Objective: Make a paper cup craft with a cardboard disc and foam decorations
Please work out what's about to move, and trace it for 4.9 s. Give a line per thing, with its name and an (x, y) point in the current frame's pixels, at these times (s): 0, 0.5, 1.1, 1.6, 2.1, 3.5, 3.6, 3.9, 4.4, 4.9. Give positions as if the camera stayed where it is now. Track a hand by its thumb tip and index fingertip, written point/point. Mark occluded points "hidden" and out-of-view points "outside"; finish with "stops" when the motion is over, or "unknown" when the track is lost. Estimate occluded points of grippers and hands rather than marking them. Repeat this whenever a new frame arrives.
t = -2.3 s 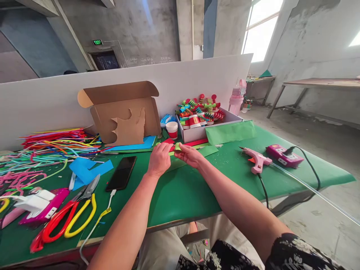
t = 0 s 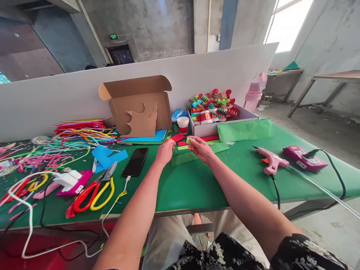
small light green tube: (188, 140) (188, 142) (195, 135) (205, 131) (202, 133) stops
scissors with red and yellow handles: (101, 186) (104, 184) (125, 163) (186, 145) (187, 148) (188, 149) (188, 149) (188, 149) (185, 145) (181, 144)
left hand: (173, 144)/(177, 147) (101, 189)/(99, 188) (132, 174)/(119, 163) (182, 151)/(184, 142) (184, 152)/(186, 146) (185, 154)/(187, 150) (185, 154)/(187, 150) (185, 155)/(187, 151) (183, 152)/(185, 146) (179, 150)/(181, 142)
right hand: (187, 140)/(188, 138) (187, 140)/(187, 138) (194, 134)/(194, 132) (206, 129)/(206, 126) (202, 130)/(201, 128) (201, 130)/(201, 129) (201, 130)/(201, 129) (202, 130)/(201, 129) (203, 129)/(205, 131) (203, 130)/(204, 131)

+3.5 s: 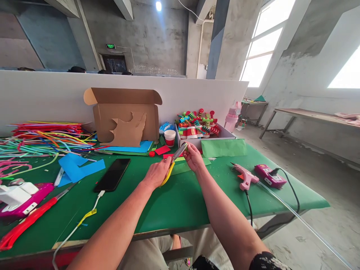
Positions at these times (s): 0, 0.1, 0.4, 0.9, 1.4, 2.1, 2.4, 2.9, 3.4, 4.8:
scissors with red and yellow handles: (172, 161) (172, 161) (172, 161) (169, 157) (165, 156) (169, 160) stops
left hand: (168, 166)/(171, 162) (168, 166)/(171, 163) (168, 167)/(171, 163) (167, 164)/(169, 158) (163, 162)/(165, 154) (162, 167)/(168, 159) stops

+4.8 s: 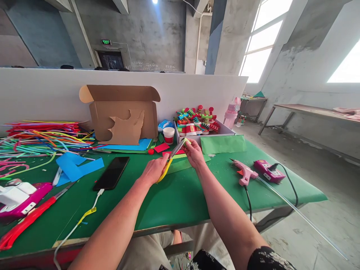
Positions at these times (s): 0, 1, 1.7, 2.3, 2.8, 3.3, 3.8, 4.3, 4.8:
small light green tube: (187, 142) (186, 142) (186, 142) (190, 143) (186, 144) (185, 147) (184, 147) (182, 148) (182, 149)
scissors with red and yellow handles: (170, 157) (170, 158) (170, 158) (166, 155) (115, 163) (59, 208) (61, 195) (60, 200) (60, 200)
left hand: (163, 166)/(169, 158) (165, 164)/(169, 157) (168, 162)/(169, 158) (161, 161)/(164, 153) (115, 168)/(114, 162) (55, 213)/(56, 206) (68, 190)/(64, 196) (138, 162)/(139, 160) (182, 159)/(179, 148)
right hand: (185, 140)/(187, 140) (183, 143)/(186, 141) (183, 142)/(187, 140) (193, 135)/(188, 141) (190, 136)/(186, 142) (187, 138)/(185, 144) (187, 142)/(184, 145) (184, 138)/(183, 146) (177, 147)/(181, 148)

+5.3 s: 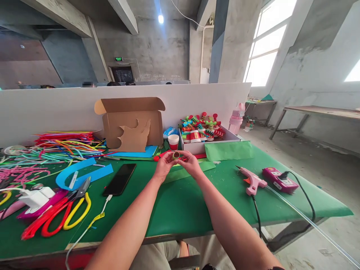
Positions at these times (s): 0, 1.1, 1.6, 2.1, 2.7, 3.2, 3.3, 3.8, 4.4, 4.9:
small light green tube: (177, 155) (176, 157) (173, 164) (170, 162) (165, 159) (152, 156) (152, 154) (153, 159) (154, 161) (155, 163)
small red foam rectangle: (167, 154) (167, 154) (167, 154) (167, 154) (167, 154) (167, 154) (167, 154) (167, 154) (167, 152) (188, 151)
left hand: (180, 160)/(176, 153) (175, 157)/(175, 154) (175, 170)/(173, 164) (177, 166)/(176, 161) (170, 162)/(170, 157) (156, 154)/(152, 149) (156, 154)/(152, 150) (155, 159)/(154, 157) (162, 160)/(162, 165) (178, 166)/(183, 161)
right hand: (174, 160)/(174, 152) (176, 160)/(178, 157) (180, 159)/(180, 161) (181, 160)/(180, 160) (175, 165)/(175, 164) (170, 181)/(170, 171) (169, 183)/(169, 171) (168, 185)/(170, 173) (189, 163)/(187, 162) (192, 154)/(188, 153)

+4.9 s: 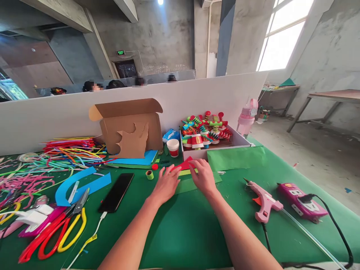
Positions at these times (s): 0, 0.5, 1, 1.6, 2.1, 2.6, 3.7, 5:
cardboard sheet with cutouts: (133, 143) (133, 143) (133, 143) (133, 143) (133, 143) hidden (137, 180) (191, 243)
small red foam rectangle: (185, 164) (184, 172) stops
green foam strip: (189, 184) (189, 184) (195, 179) (197, 155) (203, 165) stops
left hand: (176, 178)/(182, 171) (168, 188)/(173, 193) (171, 187)/(176, 187) (180, 154)/(185, 147) (169, 155)/(169, 157) unknown
right hand: (190, 165)/(186, 163) (192, 171)/(189, 172) (182, 173)/(180, 175) (181, 178)/(172, 174) (190, 172)/(190, 172) (187, 179)/(187, 176) (182, 168)/(174, 169) (224, 239)/(240, 263)

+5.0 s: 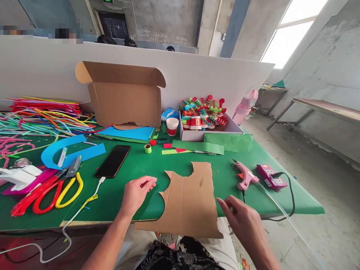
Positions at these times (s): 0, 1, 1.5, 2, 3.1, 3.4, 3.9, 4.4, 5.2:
cardboard sheet with cutouts: (188, 202) (189, 193) (195, 187) (186, 194) (186, 186) (185, 187) (185, 182) stops
red and white paper cup: (172, 126) (172, 126) (172, 126) (172, 126) (172, 126) (172, 126) (172, 126) (172, 124) (174, 106)
left hand: (155, 179)/(156, 181) (185, 210)/(185, 183) (201, 201)/(202, 178) (174, 204)/(173, 183) (189, 207)/(184, 189) (153, 188)/(154, 179) (149, 190)/(153, 181) stops
right hand: (217, 199)/(225, 215) (178, 210)/(179, 180) (193, 192)/(196, 174) (197, 192)/(200, 175) (197, 197)/(192, 184) (195, 215)/(193, 193) (188, 132)/(186, 134) (177, 124)/(174, 125) (177, 108)/(177, 109)

